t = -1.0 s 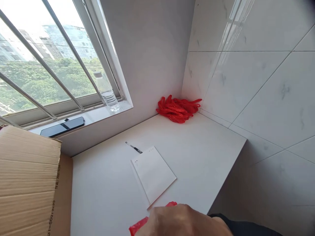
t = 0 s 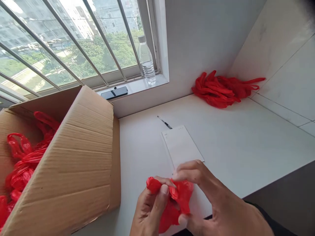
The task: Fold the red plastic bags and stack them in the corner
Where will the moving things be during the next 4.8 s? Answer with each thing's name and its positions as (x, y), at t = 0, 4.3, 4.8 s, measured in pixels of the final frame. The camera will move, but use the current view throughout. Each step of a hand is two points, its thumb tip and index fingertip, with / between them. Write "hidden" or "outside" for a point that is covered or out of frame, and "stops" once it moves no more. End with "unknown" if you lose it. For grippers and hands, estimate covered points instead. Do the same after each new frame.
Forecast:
right hand: (179, 213)/(171, 182) (201, 124)/(197, 121) (202, 112)/(204, 111)

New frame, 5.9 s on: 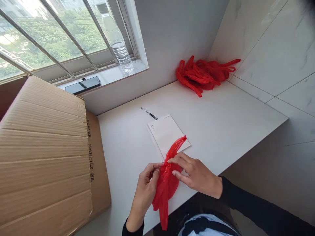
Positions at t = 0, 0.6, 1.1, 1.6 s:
red plastic bag: (166, 182) (164, 175) (164, 168) (163, 177)
right hand: (176, 170)/(170, 165) (168, 164)/(168, 164) (174, 163)/(173, 165) (170, 166)/(175, 170)

